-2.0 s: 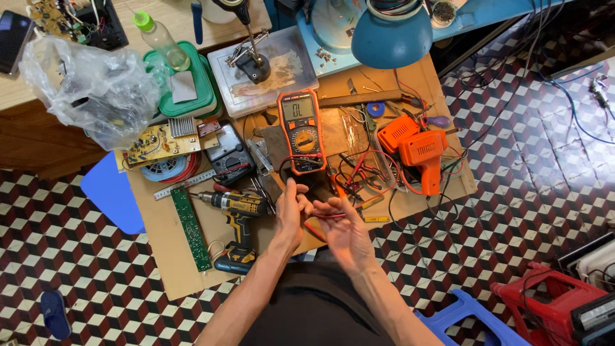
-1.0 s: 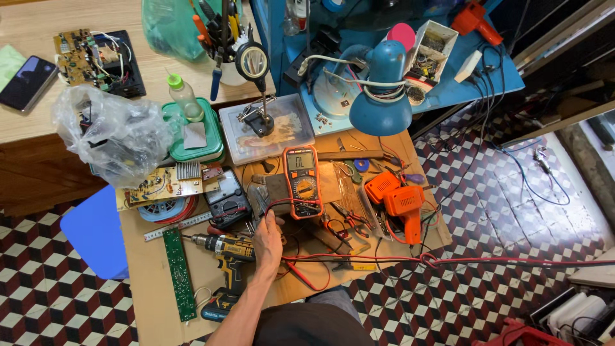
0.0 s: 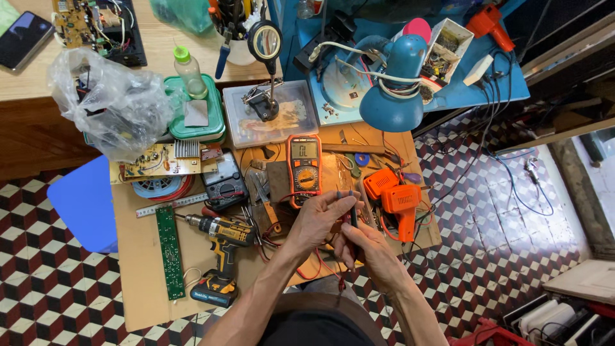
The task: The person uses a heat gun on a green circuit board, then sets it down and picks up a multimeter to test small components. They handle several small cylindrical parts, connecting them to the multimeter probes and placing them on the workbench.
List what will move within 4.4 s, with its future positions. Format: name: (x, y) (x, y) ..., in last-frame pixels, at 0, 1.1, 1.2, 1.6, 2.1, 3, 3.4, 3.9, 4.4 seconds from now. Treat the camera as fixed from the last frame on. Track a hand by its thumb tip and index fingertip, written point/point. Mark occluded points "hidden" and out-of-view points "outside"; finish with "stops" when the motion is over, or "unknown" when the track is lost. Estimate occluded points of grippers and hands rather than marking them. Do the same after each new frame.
red test probe with lead: (347, 221) (360, 178) (360, 179) (362, 190) (356, 194) (359, 187) (361, 198) (365, 170) (362, 180)
black test probe with lead: (354, 217) (369, 171) (368, 171) (367, 174) (367, 193) (366, 192) (367, 204) (356, 182) (364, 175)
left hand: (349, 199)/(356, 197) (359, 161)/(359, 154) (357, 162)/(357, 154) (358, 161)/(361, 157) (355, 166)/(359, 163) (359, 161)/(357, 162) (358, 160)/(354, 158) (351, 161)/(349, 149) (359, 154)/(356, 146)
right hand: (350, 223)/(340, 240) (362, 171)/(356, 181) (361, 171)/(354, 179) (364, 171)/(350, 175) (365, 174)/(347, 182) (364, 172)/(350, 181) (357, 174)/(346, 178) (366, 175)/(360, 176) (366, 176)/(355, 164)

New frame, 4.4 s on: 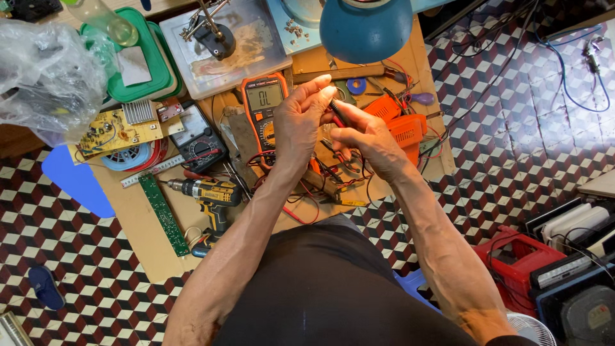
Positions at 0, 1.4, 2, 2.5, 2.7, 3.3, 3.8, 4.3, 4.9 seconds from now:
red test probe with lead: (339, 123) (338, 139) (355, 138) (351, 133) (353, 125) (340, 127) (330, 135) (298, 128) (295, 128)
black test probe with lead: (341, 116) (374, 120) (363, 123) (359, 122) (363, 116) (352, 117) (341, 125) (316, 130) (313, 132)
small cylindrical component: hidden hidden hidden hidden (297, 36) hidden hidden (285, 111) (282, 112)
left hand: (329, 90)/(328, 76) (321, 123)/(319, 118) (287, 50)/(285, 39) (293, 47)/(291, 42) (296, 43)/(296, 38) (303, 99)/(311, 97) (291, 104)/(295, 103) (275, 114)/(282, 113) (274, 116)/(282, 112)
right hand: (341, 120)/(331, 101) (368, 122)/(354, 128) (356, 122)/(341, 126) (353, 120)/(339, 124) (355, 113)/(340, 117) (345, 117)/(333, 122) (336, 128)/(321, 125) (309, 137)/(297, 144) (302, 139)/(294, 144)

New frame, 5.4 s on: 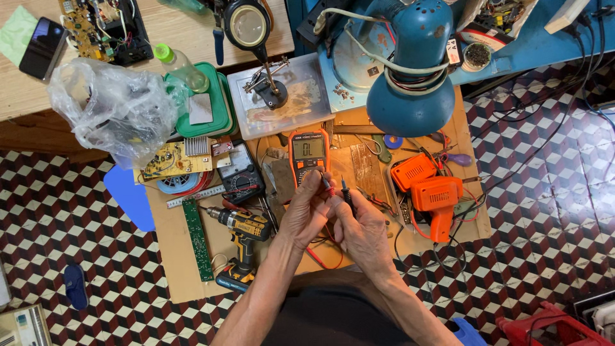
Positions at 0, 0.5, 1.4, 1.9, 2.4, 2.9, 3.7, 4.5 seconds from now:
red test probe with lead: (330, 189) (330, 188) (328, 188) (326, 191) (311, 221) (315, 223) (331, 221) (330, 204)
black test probe with lead: (347, 196) (347, 195) (343, 196) (343, 201) (330, 202) (331, 206) (346, 211) (366, 209)
small cylindrical component: (320, 172) (321, 172) (317, 171) (319, 176) (313, 186) (316, 187) (339, 192) (351, 188)
left hand: (313, 176)/(320, 170) (313, 176)/(318, 173) (311, 176)/(317, 174) (312, 179)/(317, 173) (297, 192)/(304, 186) (305, 190)/(315, 185) (328, 192)/(335, 189) (338, 209)/(339, 200)
right hand: (337, 201)/(328, 202) (337, 200)/(328, 201) (333, 201)/(327, 202) (334, 204)/(326, 207) (336, 200)/(323, 185) (329, 204)/(324, 190) (350, 201)/(342, 191) (360, 193)/(355, 186)

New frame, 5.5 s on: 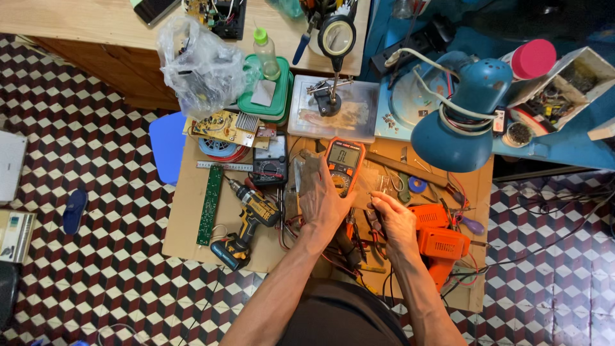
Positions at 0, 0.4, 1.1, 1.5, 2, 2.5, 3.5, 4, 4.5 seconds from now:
orange digital multimeter: (341, 169) (292, 172) (291, 153) (294, 145) (297, 154) (297, 152) (310, 165) (315, 168) (310, 172)
black test probe with lead: (380, 216) (375, 216) (361, 217) (360, 219) (357, 218) (358, 220) (359, 219) (360, 223) (354, 219)
small cylindrical component: (371, 194) (365, 193) (354, 195) (353, 196) (348, 195) (350, 197) (350, 196) (351, 201) (345, 199)
left hand: (355, 194)/(319, 156) (308, 197)/(268, 164) (305, 167)/(270, 141) (309, 156)/(273, 137) (309, 173)/(279, 152) (312, 164)/(282, 151) (314, 176)/(302, 169) (317, 165)/(301, 173) (309, 180)/(298, 177)
right hand: (376, 201)/(373, 193) (371, 199)/(369, 192) (360, 203)/(359, 197) (357, 204)/(357, 198) (354, 202)/(353, 195) (356, 204)/(355, 197) (356, 204)/(355, 198) (357, 209)/(356, 203) (351, 205)/(350, 200)

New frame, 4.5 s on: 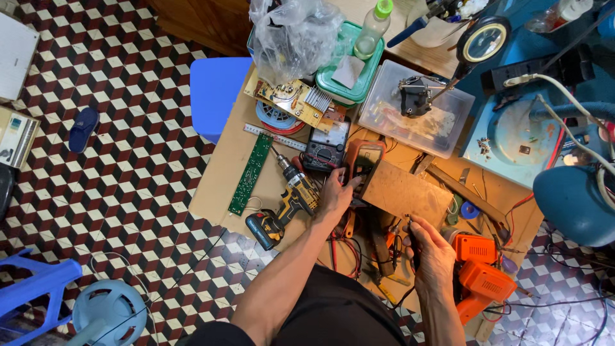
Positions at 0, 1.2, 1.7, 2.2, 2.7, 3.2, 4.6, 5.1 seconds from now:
orange digital multimeter: (361, 169) (334, 171) stops
black test probe with lead: (413, 240) (408, 226) (405, 219) (403, 218) (404, 217) (402, 217) (402, 211) (403, 210)
small cylindrical component: (408, 216) (406, 202) (406, 200) (405, 199) (407, 199) (407, 198) hidden hidden
left hand: (360, 178)/(344, 169) (384, 203)/(385, 191) (399, 201)/(393, 198) (400, 201)/(398, 196) stops
right hand: (416, 226)/(412, 218) (413, 211)/(409, 204) (412, 207)/(409, 202) stops

